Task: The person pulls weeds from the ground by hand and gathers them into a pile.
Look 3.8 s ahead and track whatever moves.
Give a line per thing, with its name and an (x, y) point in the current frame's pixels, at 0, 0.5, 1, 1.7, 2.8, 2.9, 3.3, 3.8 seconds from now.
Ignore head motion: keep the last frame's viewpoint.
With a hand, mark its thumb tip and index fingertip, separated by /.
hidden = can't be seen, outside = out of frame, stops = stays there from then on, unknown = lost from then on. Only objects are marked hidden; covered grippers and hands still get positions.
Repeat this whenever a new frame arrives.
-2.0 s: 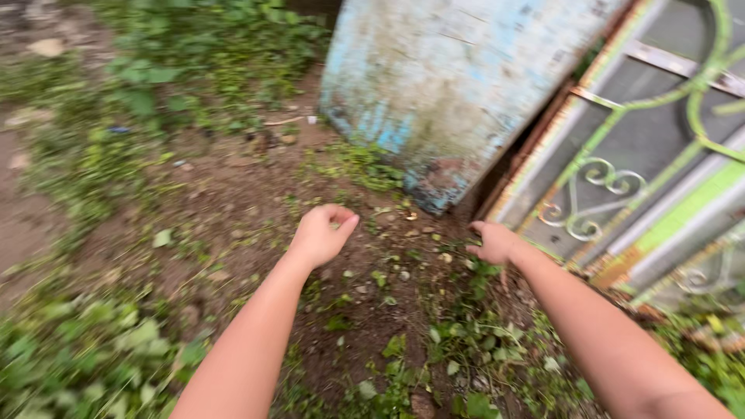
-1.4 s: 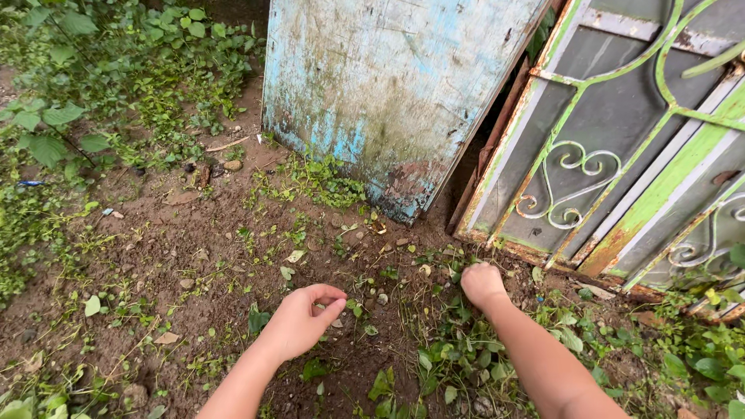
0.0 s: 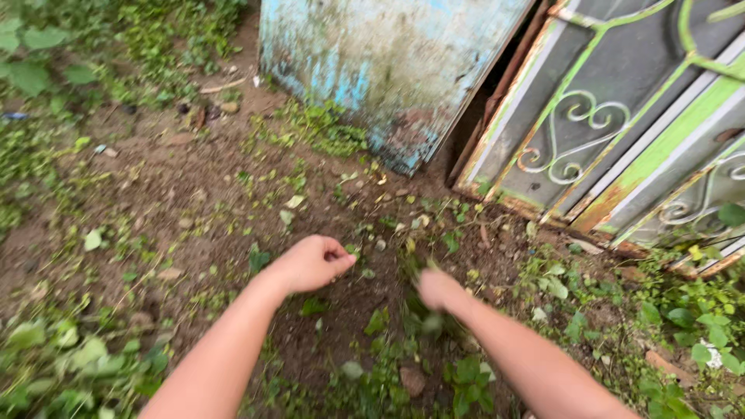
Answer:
bunch of leafy vine weeds: (424, 305) outside hidden hidden hidden hidden hidden hidden
left hand: (353, 261)/(343, 266) (333, 302)/(322, 296) (334, 272)/(328, 273) (272, 226)/(273, 231) (195, 209)/(199, 213) (195, 222)/(197, 227) (195, 338)/(199, 341) (128, 318)/(139, 318)
right hand: (433, 294)/(435, 295) outside (404, 328)/(425, 295) (400, 283)/(405, 273) (340, 252)/(336, 224) (338, 255)/(334, 226) (315, 304)/(316, 283) (246, 298)/(257, 291)

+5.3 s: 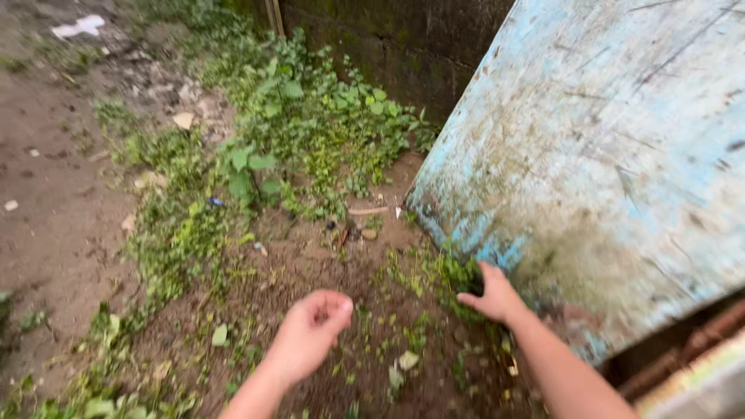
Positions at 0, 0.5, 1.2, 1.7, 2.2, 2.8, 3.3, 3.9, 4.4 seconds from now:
clump of small-leaved weeds: (461, 277) (444, 261) hidden hidden hidden hidden hidden hidden hidden
left hand: (346, 308)/(347, 307) (373, 303)/(373, 304) (428, 301)/(424, 303) (457, 264)/(449, 262) (434, 278)/(433, 256) (349, 287)/(327, 289) (380, 345)/(370, 335) (373, 317)/(368, 317) (338, 303)/(337, 304)
right hand: (460, 296)/(483, 260) (430, 274)/(425, 269) (453, 315)/(475, 296) (333, 344)/(317, 304) (476, 301)/(475, 297) (443, 281)/(460, 272) (326, 288)/(316, 238) (447, 297)/(447, 294) (405, 308)/(395, 265)

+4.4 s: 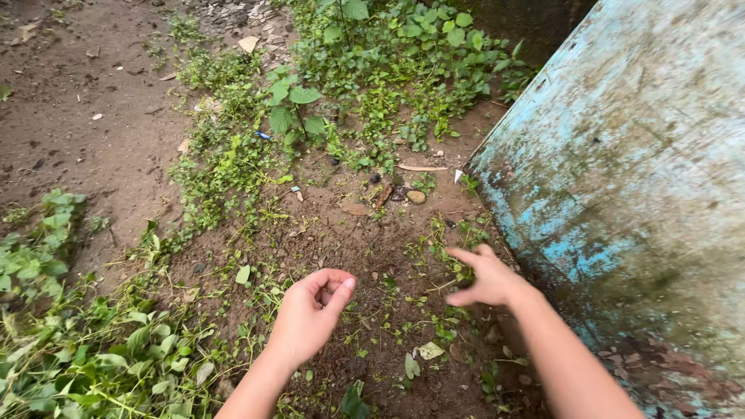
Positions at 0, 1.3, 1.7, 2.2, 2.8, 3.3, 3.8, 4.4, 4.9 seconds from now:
left hand: (352, 286)/(353, 285) (329, 283)/(336, 287) (309, 264)/(320, 267) (315, 265)/(326, 267) (325, 279)/(334, 279) (297, 284)/(309, 284) (308, 290)/(320, 290) (288, 298)/(302, 298) (282, 298)/(296, 297)
right hand: (439, 301)/(439, 246) (423, 239)/(417, 238) (418, 196)/(427, 175) (411, 222)/(404, 222) (465, 242)/(470, 237) (407, 272)/(412, 235) (400, 251)/(405, 250) (452, 272)/(463, 253) (316, 331)/(308, 296)

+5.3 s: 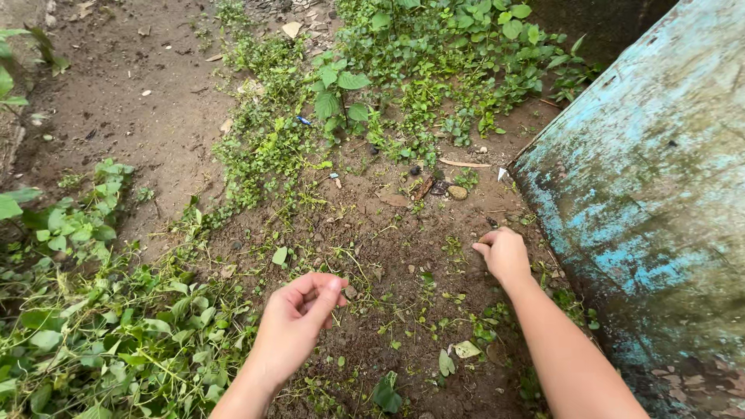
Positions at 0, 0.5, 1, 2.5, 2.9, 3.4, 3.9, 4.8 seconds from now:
left hand: (335, 286)/(346, 286) (322, 283)/(333, 281) (324, 268)/(336, 266) (445, 281)/(435, 284) (454, 347)/(444, 311) (392, 273)/(389, 268) (422, 310)/(418, 303) (395, 337)/(389, 304)
right hand: (474, 249)/(483, 239) (435, 252)/(445, 224) (338, 312)/(311, 270) (561, 323)/(572, 295) (520, 275)/(529, 276) (466, 328)/(466, 313) (442, 255)/(439, 212) (399, 279)/(398, 242)

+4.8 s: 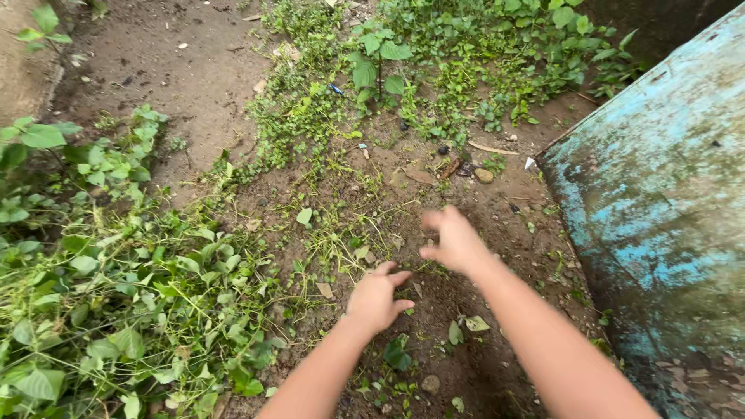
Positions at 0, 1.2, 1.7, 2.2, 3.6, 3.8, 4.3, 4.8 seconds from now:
left hand: (409, 306)/(406, 275) (247, 314)/(243, 272) (235, 352)/(243, 330) (314, 340)/(318, 323) (285, 333)/(288, 326) (271, 322)/(276, 318) (260, 329)/(266, 323) (120, 250)/(160, 253)
right hand: (420, 251)/(423, 217) (415, 321)/(398, 284) (298, 299)/(304, 280) outside/(422, 406) (359, 396)/(372, 378) (347, 373)/(358, 357) (347, 378)/(356, 372) (188, 286)/(219, 232)

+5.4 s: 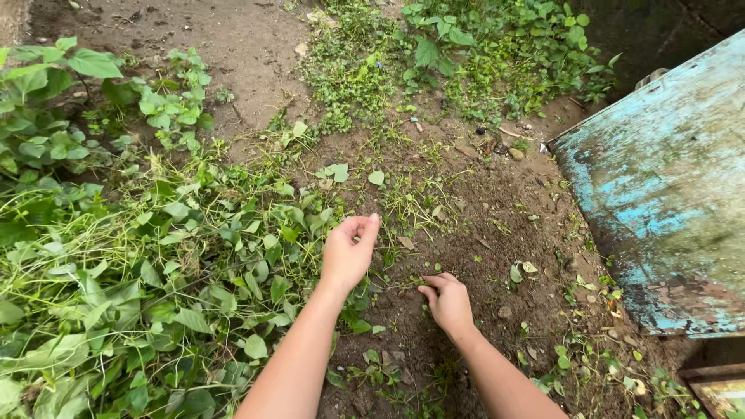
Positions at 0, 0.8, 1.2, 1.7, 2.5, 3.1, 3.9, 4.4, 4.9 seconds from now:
left hand: (378, 218)/(378, 228) (321, 190)/(334, 199) (317, 214)/(323, 225) (287, 183)/(296, 195) (395, 230)/(394, 232) (521, 272)/(509, 272) (603, 261)/(594, 257) (600, 380)/(575, 355) (549, 372)/(532, 368)
right hand: (422, 287)/(427, 278) (367, 199)/(375, 130) (400, 252)/(389, 247) (327, 234)/(348, 225) (563, 311)/(580, 315) (561, 369)/(569, 385) (458, 309)/(457, 274) outside outside

